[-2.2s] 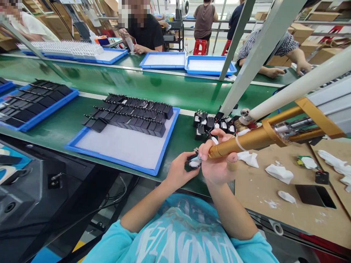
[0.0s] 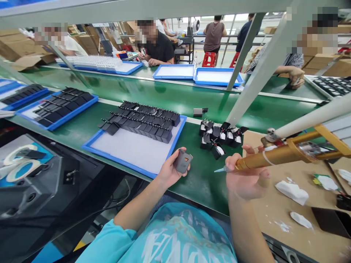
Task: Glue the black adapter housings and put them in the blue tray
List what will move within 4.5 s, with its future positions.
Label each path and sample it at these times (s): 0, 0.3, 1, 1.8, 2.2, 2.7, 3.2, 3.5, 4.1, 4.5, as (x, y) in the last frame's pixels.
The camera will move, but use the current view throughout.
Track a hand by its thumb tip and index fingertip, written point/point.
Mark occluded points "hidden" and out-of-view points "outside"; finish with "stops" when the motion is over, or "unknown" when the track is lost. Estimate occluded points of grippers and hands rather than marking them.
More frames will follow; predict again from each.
gold glue dispenser gun: (291, 151) (272, 158) (291, 151) (289, 157) (290, 149) (281, 150) (275, 144) (281, 148) (275, 147) (275, 149)
black adapter housing: (183, 161) (156, 148) (133, 113) hidden hidden hidden hidden hidden hidden hidden
black adapter housing: (198, 113) (198, 113) (198, 113) (193, 134) (192, 174) (192, 175) (184, 165) (181, 162) (188, 170) (188, 171)
left hand: (180, 150)/(186, 149) (157, 148)/(155, 138) (140, 113)/(137, 103) (191, 142)/(198, 126) (191, 192)/(200, 161) (195, 180)/(195, 168) (184, 160)/(188, 164) (178, 156)/(187, 161) (191, 177)/(191, 164) (191, 177)/(192, 165)
right hand: (265, 168)/(258, 153) (265, 171)/(259, 151) (266, 167)/(257, 150) (262, 173)/(260, 155) (257, 169)/(262, 152) (245, 167)/(243, 151) (241, 163)/(236, 149) (246, 166)/(240, 147) (240, 164)/(233, 146) (241, 165)/(233, 145)

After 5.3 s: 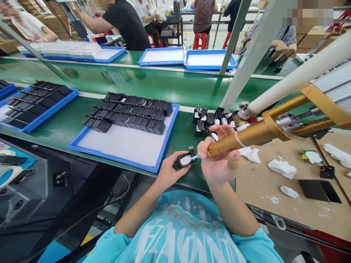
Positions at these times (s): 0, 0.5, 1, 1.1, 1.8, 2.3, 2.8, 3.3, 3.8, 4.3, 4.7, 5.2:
gold glue dispenser gun: (271, 126) (271, 129) (270, 125) (271, 125) (281, 128) (281, 129) (281, 127) (265, 136) (283, 126) (282, 127) (281, 128) (285, 127)
black adapter housing: (185, 159) (191, 160) (188, 156) (186, 156) (189, 157) (189, 158) (191, 156) (154, 145) (107, 124) (108, 127) stops
black adapter housing: hidden hidden hidden hidden (198, 114) (198, 114) (198, 114) (198, 114) (198, 114) (196, 115) (182, 121) (177, 157)
left hand: (189, 166)/(188, 154) (197, 166)/(194, 153) (192, 163)/(188, 153) (189, 163)/(186, 154) (193, 157)/(193, 152) (193, 159)/(193, 152) (192, 158)/(192, 154) (154, 139)/(155, 132) (113, 126)/(106, 115) (193, 124)/(200, 104) (180, 129)/(178, 115) (166, 160)/(178, 145)
right hand: (234, 150)/(223, 128) (233, 151)/(220, 139) (240, 150)/(227, 125) (242, 150)/(228, 125) (253, 148)/(244, 134) (255, 147)/(247, 133) (255, 148)/(245, 136) (252, 148)/(256, 136) (254, 145)/(252, 133) (253, 147)/(251, 134) (253, 149)/(254, 133) (253, 148)/(258, 131)

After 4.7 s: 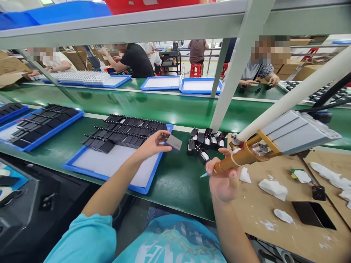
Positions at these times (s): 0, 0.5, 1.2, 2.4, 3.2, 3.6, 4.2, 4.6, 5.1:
gold glue dispenser gun: (251, 151) (253, 151) (249, 150) (241, 151) (236, 152) (238, 152) (249, 151) stops
black adapter housing: (174, 142) (166, 178) (179, 177) (179, 181) (184, 178) (177, 177) (177, 172) (177, 174) (179, 177)
left hand: (171, 149)/(171, 136) (154, 181)/(169, 165) (179, 177)/(179, 165) (185, 186)/(184, 171) (189, 185)/(188, 168) (182, 183)/(183, 169) (184, 176)/(186, 164) (184, 177)/(188, 162) (186, 176)/(187, 171)
right hand: (231, 170)/(232, 155) (231, 169)/(234, 153) (224, 168)/(225, 154) (218, 169)/(211, 149) (213, 171)/(205, 151) (220, 171)/(208, 153) (230, 168)/(221, 155) (230, 167)/(223, 155) (231, 166)/(225, 155)

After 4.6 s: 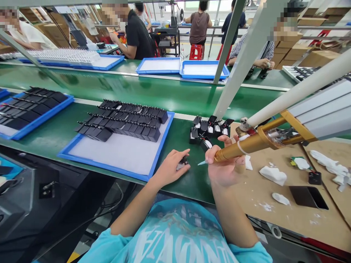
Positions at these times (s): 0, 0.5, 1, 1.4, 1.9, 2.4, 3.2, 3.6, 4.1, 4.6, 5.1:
black adapter housing: (182, 162) (183, 165) (185, 164) (184, 164) (165, 163) (110, 134) (110, 137) stops
black adapter housing: (194, 136) (194, 136) (194, 136) (194, 136) (194, 136) (194, 136) (188, 135) (180, 164) (182, 168) stops
left hand: (187, 165)/(192, 150) (189, 164)/(190, 159) (189, 165)/(190, 160) (187, 166)/(188, 158) (162, 151)/(171, 148) (116, 137)/(111, 127) (188, 143)/(190, 131) (179, 172)/(187, 156) (185, 174)/(182, 160) (186, 176)/(184, 165) (186, 174)/(185, 162)
right hand: (241, 155)/(233, 143) (242, 154)/(235, 143) (243, 155)/(235, 143) (243, 154)/(237, 142) (246, 155)/(238, 141) (244, 153)/(236, 140) (244, 154)/(238, 141) (243, 156)/(238, 143) (234, 157)/(228, 142) (223, 159)/(218, 146) (229, 160)/(221, 138)

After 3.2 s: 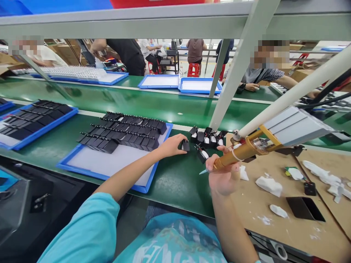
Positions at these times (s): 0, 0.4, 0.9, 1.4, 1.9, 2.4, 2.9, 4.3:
gold glue dispenser gun: (251, 148) (249, 149) (246, 151) (244, 152) (244, 151) (241, 151) (242, 152) (250, 150)
black adapter housing: (185, 145) (177, 175) (180, 179) (179, 182) (180, 181) (185, 178) (187, 178) (180, 176)
left hand: (185, 154)/(188, 141) (176, 183)/(185, 166) (183, 185)/(180, 170) (183, 187)/(182, 176) (183, 185)/(182, 173) (189, 183)/(188, 172) (191, 182)/(189, 171) (186, 175)/(186, 171)
right hand: (235, 164)/(230, 152) (234, 165)/(229, 153) (225, 167)/(220, 153) (215, 168)/(211, 156) (220, 169)/(213, 149) (217, 169)/(210, 149) (218, 171)/(208, 153) (234, 167)/(224, 149)

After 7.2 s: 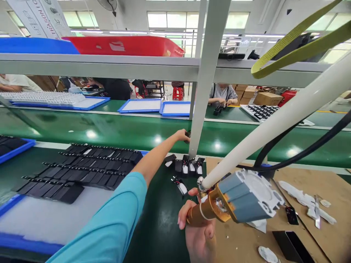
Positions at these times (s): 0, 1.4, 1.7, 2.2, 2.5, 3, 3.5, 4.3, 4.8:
gold glue dispenser gun: (218, 203) (216, 205) (222, 206) (224, 205) (224, 204) (211, 204) (205, 205) (209, 204) (209, 204)
black adapter housing: (188, 135) (141, 220) (156, 225) (148, 226) (154, 222) (152, 229) (151, 230) (153, 223) (153, 225)
left hand: (194, 129)/(193, 128) (131, 214)/(153, 213) (152, 241)/(156, 213) (158, 237)/(151, 203) (165, 226)/(159, 201) (157, 236)/(154, 214) (157, 237)/(155, 215) (149, 219)/(157, 210) (154, 228)/(159, 203)
right hand: (212, 244)/(202, 197) (197, 232)/(195, 201) (203, 232)/(198, 199) (206, 231)/(200, 200) (205, 228)/(199, 197) (191, 226)/(186, 195) (179, 228)/(178, 196) (186, 227)/(183, 195) (189, 227)/(183, 195)

